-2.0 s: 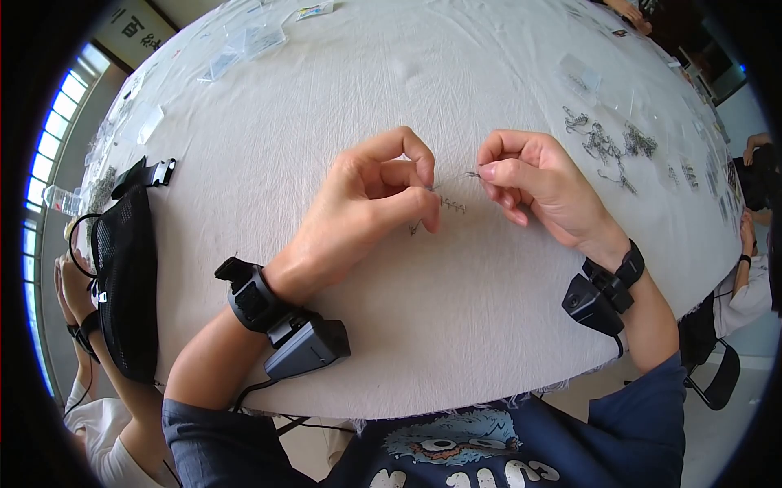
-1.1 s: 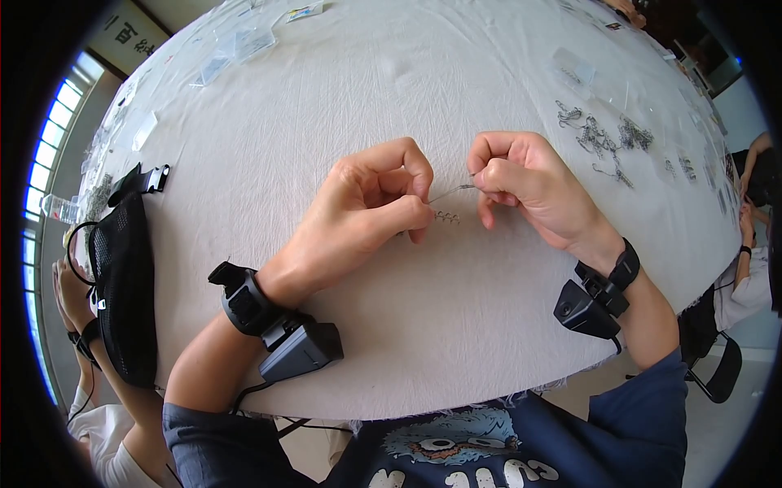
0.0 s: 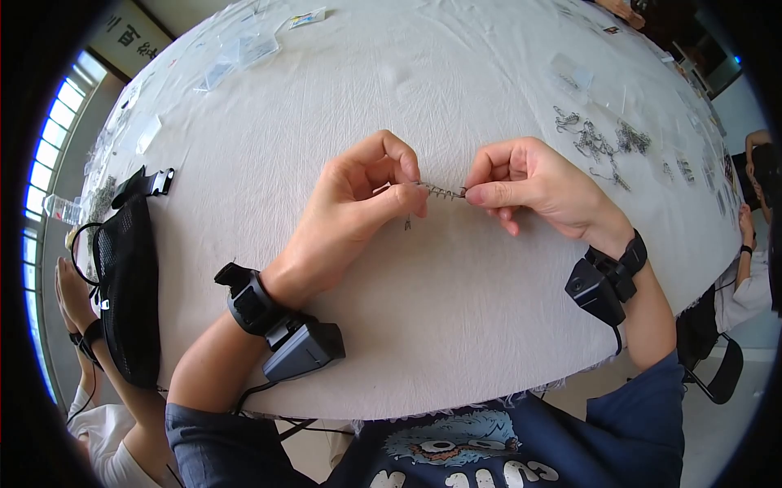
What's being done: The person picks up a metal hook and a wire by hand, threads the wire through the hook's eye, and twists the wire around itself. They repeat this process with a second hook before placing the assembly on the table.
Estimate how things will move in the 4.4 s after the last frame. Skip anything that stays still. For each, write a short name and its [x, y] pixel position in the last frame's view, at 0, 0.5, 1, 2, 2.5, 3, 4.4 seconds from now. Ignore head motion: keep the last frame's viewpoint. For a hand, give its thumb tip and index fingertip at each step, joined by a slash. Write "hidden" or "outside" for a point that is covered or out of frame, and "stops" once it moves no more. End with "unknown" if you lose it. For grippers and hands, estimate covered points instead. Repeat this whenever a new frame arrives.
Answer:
thin wire strung with small metal hooks: [440, 193] [444, 204] [448, 191] [455, 185] [454, 186] [454, 186] [474, 181]
left hand: [425, 191]/[414, 181] [431, 205]/[419, 172] [421, 183]/[428, 166] [433, 222]/[440, 189] [436, 221]/[436, 191] [435, 219]/[431, 194] [431, 216]/[422, 188]
right hand: [470, 195]/[471, 200] [463, 209]/[450, 190] [463, 201]/[443, 180] [462, 183]/[452, 163] [462, 185]/[458, 166] [461, 188]/[455, 166] [475, 184]/[482, 172]

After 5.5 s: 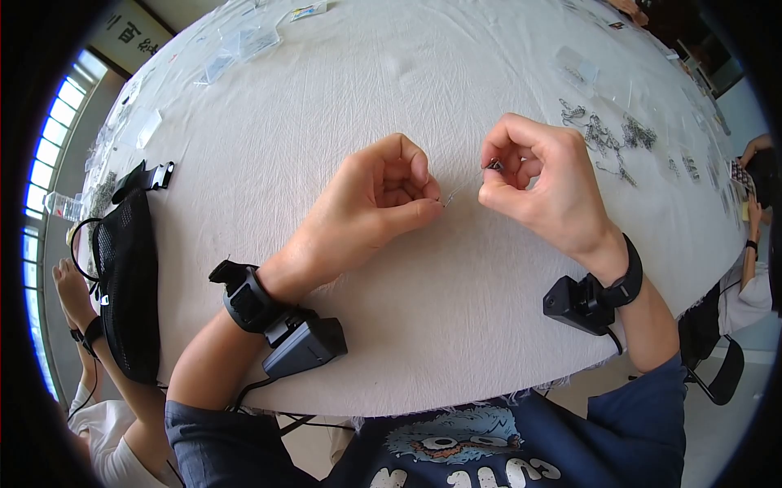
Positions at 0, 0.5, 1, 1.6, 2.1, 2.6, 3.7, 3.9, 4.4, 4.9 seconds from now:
thin wire strung with small metal hooks: [489, 170] [489, 172] [489, 172] [491, 171] [486, 163] [475, 165] [463, 184] [463, 182] [453, 188] [450, 192]
left hand: [436, 209]/[425, 186] [435, 211]/[422, 186] [437, 211]/[420, 191] [438, 213]/[421, 193] [435, 206]/[426, 176] [428, 209]/[451, 169] [429, 224]/[447, 196] [430, 232]/[450, 195] [437, 192]/[442, 179] [436, 197]/[445, 185]
right hand: [486, 179]/[498, 171] [485, 179]/[494, 171] [486, 179]/[494, 170] [488, 179]/[496, 171] [485, 167]/[489, 164] [484, 153]/[465, 144] [466, 173]/[453, 161] [468, 169]/[456, 155] [457, 187]/[440, 171] [452, 193]/[436, 159]

